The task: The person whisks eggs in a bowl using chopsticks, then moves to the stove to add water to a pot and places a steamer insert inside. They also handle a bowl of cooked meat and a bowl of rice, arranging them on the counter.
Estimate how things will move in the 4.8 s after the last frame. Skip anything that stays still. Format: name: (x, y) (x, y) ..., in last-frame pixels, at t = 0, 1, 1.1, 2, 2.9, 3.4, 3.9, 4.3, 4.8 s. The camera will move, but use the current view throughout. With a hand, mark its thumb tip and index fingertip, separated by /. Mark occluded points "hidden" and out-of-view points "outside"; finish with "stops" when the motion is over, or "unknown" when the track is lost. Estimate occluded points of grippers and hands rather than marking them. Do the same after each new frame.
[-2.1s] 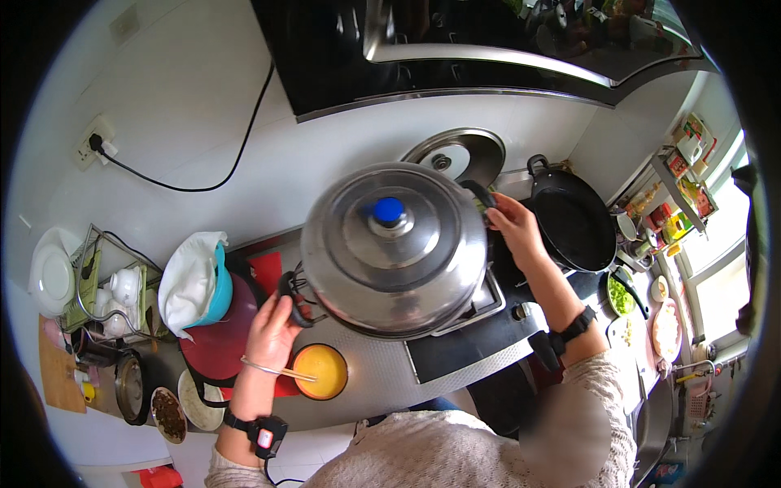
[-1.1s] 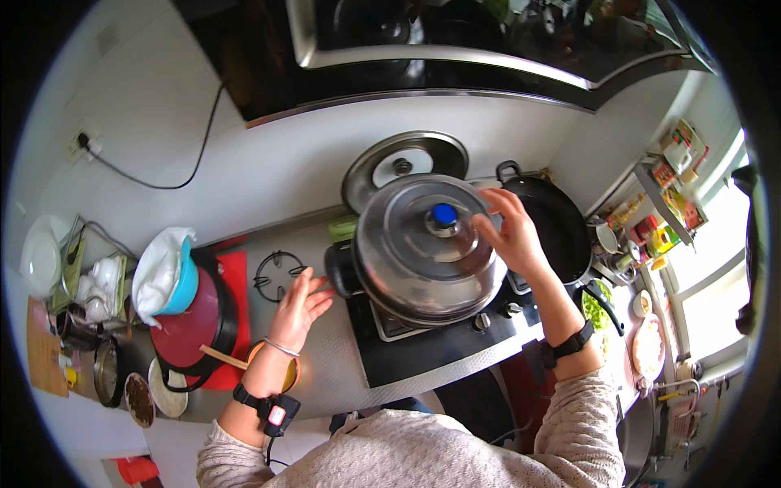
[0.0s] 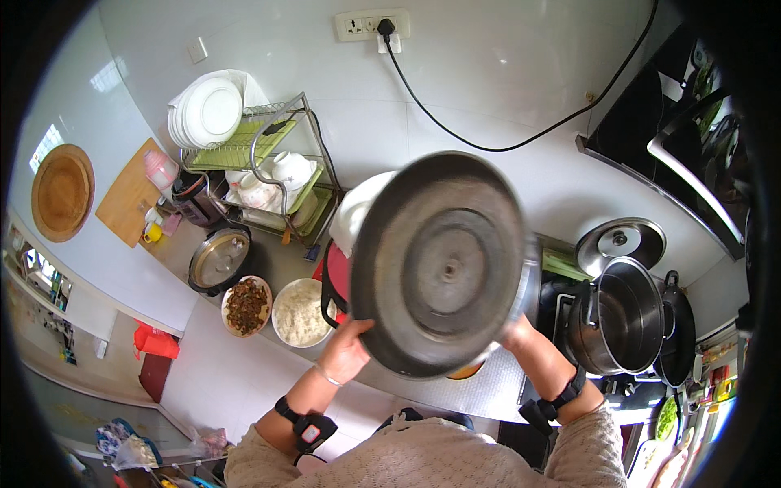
domed steel lid with blue knob: (442, 265) (233, 301) (231, 304) (274, 165) (256, 100) (255, 105) (255, 105) (255, 105) hidden
white cloth: (358, 207) (350, 198) (332, 204) (325, 231) (325, 231) (325, 231) (325, 231) (325, 231) hidden
left hand: (364, 322)/(378, 303) (222, 371)/(225, 354) (223, 372)/(225, 356) (224, 234)/(243, 227) (218, 114)/(235, 129) (242, 146)/(253, 169) (378, 239)/(375, 259) (421, 304)/(432, 305) (531, 394)/(515, 409)
right hand: (471, 299)/(468, 274) (360, 175)/(354, 157) (340, 196)/(330, 170) (416, 331)/(410, 315) (487, 358)/(484, 344) (480, 356)/(476, 341) (510, 390)/(509, 378) (531, 421)/(531, 410) outside/(555, 485)

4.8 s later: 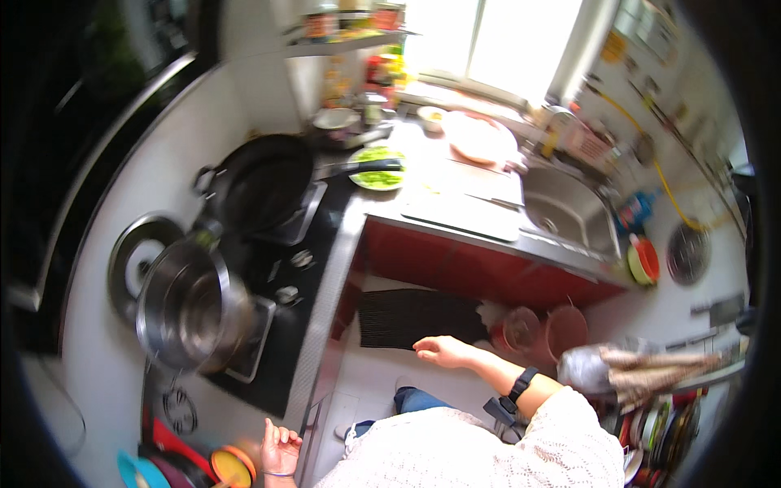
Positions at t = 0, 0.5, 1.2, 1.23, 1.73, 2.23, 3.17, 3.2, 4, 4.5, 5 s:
orange plastic water ladle: (646, 259) (646, 259) (652, 261) (652, 261) (669, 273) (573, 331) hidden hidden (588, 332) (628, 303) (579, 230)
left hand: (262, 420)/(273, 441) (359, 291)/(355, 313) (460, 267)/(462, 284) (464, 265)/(465, 283) (531, 266)/(538, 248) (519, 271)/(533, 240) (509, 269)/(523, 230) (509, 269)/(524, 230) (520, 271)/(533, 239) (509, 282)/(519, 251) (406, 369)/(398, 350)
right hand: (419, 355)/(416, 348) (528, 350)/(524, 350) (634, 249)/(624, 251) (634, 248)/(625, 249) (638, 295)/(635, 295) (552, 341)/(548, 343) (528, 348)/(525, 348) (528, 348)/(525, 348) (557, 338)/(556, 341) (594, 335)/(596, 335) (582, 309)/(580, 298)

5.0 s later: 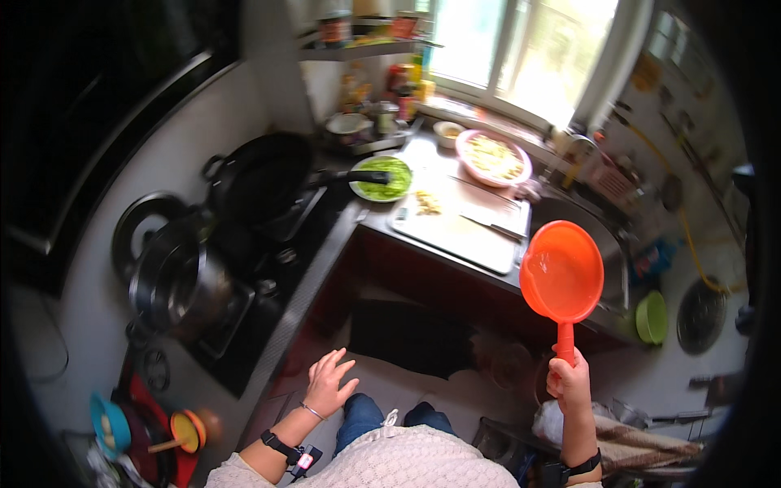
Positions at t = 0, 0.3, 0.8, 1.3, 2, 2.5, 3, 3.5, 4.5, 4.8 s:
orange plastic water ladle: (561, 272) (324, 217) (156, 262) (171, 265) (152, 244) (143, 262) (158, 209) (353, 227) (553, 376) (543, 390)
left hand: (356, 383)/(352, 362) (268, 407)/(262, 394) (226, 439)/(219, 431) (223, 432)/(216, 424) (230, 432)/(225, 423) (225, 411)/(221, 400) (228, 411)/(224, 400) (223, 371)/(224, 360) (514, 311)/(529, 287) (524, 296)/(530, 272)
right hand: (553, 362)/(555, 348) (379, 325)/(379, 306) (199, 289)/(203, 280) (211, 278)/(218, 268) (204, 253)/(193, 237) (207, 266)/(177, 247) (190, 250)/(202, 243) (388, 338)/(386, 312) (550, 374)/(547, 378) (545, 376)/(544, 379)

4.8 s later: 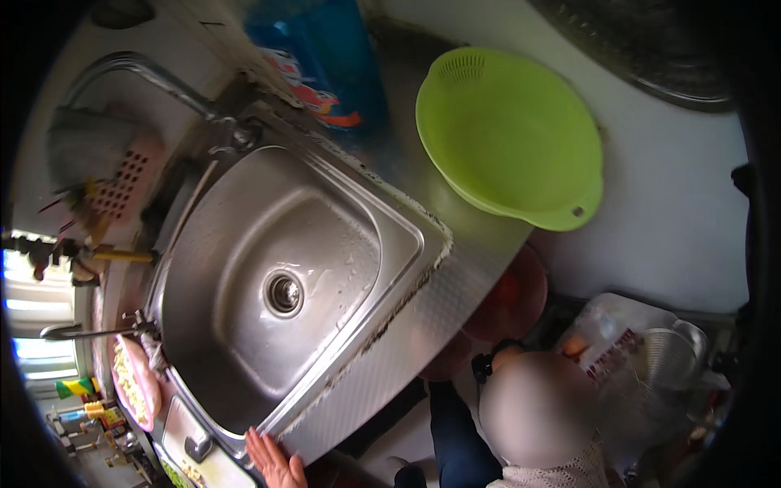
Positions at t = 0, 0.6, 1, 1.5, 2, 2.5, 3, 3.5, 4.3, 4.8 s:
orange plastic water ladle: (503, 293) (503, 313) (503, 331) hidden hidden hidden hidden hidden hidden hidden
left hand: (297, 457)/(262, 433) (298, 462)/(259, 438) (308, 450)/(268, 424) outside outside outside outside outside outside outside
right hand: (484, 283)/(489, 279) (481, 312)/(478, 306) (490, 342)/(493, 339) outside/(505, 459) unknown

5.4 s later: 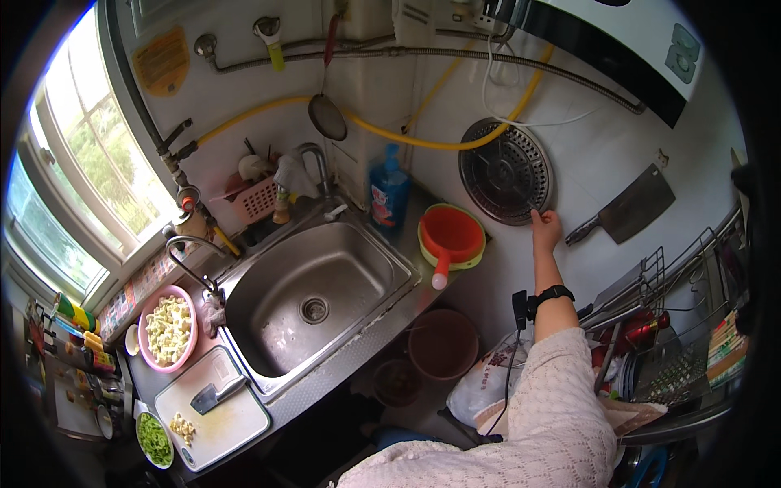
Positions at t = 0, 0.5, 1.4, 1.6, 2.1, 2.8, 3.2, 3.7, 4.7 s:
perforated steel steamer plate: (505, 171) (537, 175) (381, 300) (397, 294) (397, 294) hidden hidden hidden hidden
perforated steel steamer plate: hidden (491, 176) (491, 176) (491, 176) (506, 170) (371, 332) outside hidden hidden
right hand: (534, 211)/(540, 215) (555, 229)/(560, 228) (419, 315)/(420, 314) (448, 308)/(447, 310) (530, 204)/(537, 204) (475, 271)/(462, 269) outside unknown

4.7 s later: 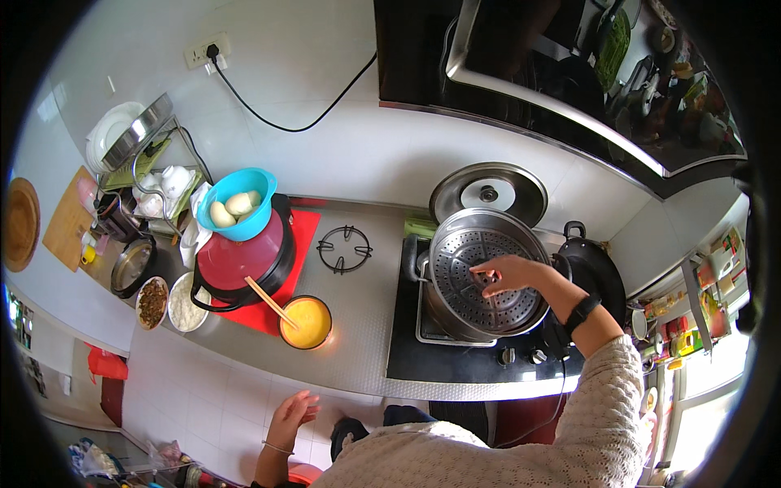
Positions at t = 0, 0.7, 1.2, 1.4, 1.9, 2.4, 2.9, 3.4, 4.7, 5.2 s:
white bowl of rice: (188, 303) (188, 303) (188, 303) (191, 303) (196, 307) (200, 351) (214, 312) (219, 315) (215, 315) (200, 352)
left hand: (302, 400)/(308, 392) (206, 350)/(203, 352) (183, 327)/(185, 327) (188, 328)/(194, 327) (191, 333)/(196, 333) (186, 375)/(190, 374) (200, 340)/(204, 339) (170, 328)/(169, 326) (190, 335)/(195, 334) (172, 377)/(175, 374)
right hand: (484, 297)/(472, 269) (505, 263)/(502, 249) (472, 355)/(473, 344) (465, 355)/(466, 346) (401, 353)/(401, 343) (313, 363)/(308, 354) (335, 367)/(334, 359) (371, 372)/(371, 364) (347, 372)/(346, 363) (300, 371)/(299, 363)

